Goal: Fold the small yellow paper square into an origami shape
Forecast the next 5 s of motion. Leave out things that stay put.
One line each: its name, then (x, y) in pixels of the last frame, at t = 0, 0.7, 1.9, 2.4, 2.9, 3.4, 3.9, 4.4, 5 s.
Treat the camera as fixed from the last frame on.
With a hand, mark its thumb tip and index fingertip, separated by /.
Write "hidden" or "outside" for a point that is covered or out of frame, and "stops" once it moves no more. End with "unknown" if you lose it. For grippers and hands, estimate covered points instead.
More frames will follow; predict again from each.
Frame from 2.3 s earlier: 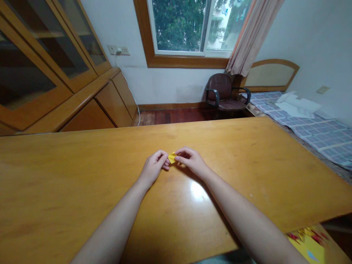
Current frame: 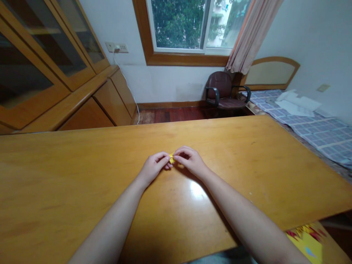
right hand: (175, 158)/(174, 158) (174, 156)/(175, 154) (177, 156)/(179, 145) (176, 157)/(177, 146) stops

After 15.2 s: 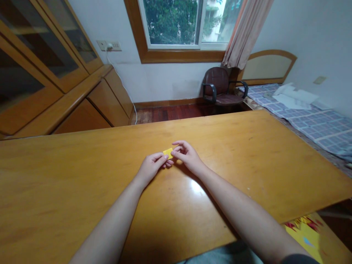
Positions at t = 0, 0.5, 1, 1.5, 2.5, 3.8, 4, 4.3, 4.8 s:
left hand: (170, 157)/(171, 162) (170, 159)/(169, 163) (171, 159)/(169, 162) (169, 156)/(169, 159) (166, 154)/(164, 158) stops
right hand: (172, 153)/(173, 145) (171, 156)/(173, 147) (172, 153)/(173, 148) (171, 155)/(173, 157) (168, 159)/(171, 161) stops

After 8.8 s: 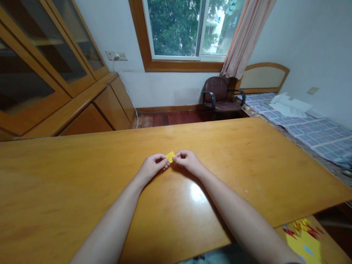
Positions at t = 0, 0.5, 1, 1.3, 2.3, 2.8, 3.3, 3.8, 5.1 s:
small folded yellow paper: (171, 157) (169, 159) (169, 161) (169, 163) (168, 158) (169, 156) (169, 156) (169, 155) (171, 169)
left hand: (170, 160)/(168, 164) (170, 159)/(168, 163) (170, 160)/(168, 165) (169, 161)/(168, 166) (169, 160)/(167, 164) (169, 159)/(166, 163) (168, 159)/(166, 163) (168, 157)/(167, 160) (171, 169)/(169, 172)
right hand: (172, 159)/(176, 161) (171, 161)/(173, 165) (170, 162)/(172, 167) (171, 163)/(172, 167) (172, 158)/(174, 163) (173, 157)/(174, 161) (173, 156)/(174, 161) (173, 156)/(174, 160) (174, 170)/(174, 176)

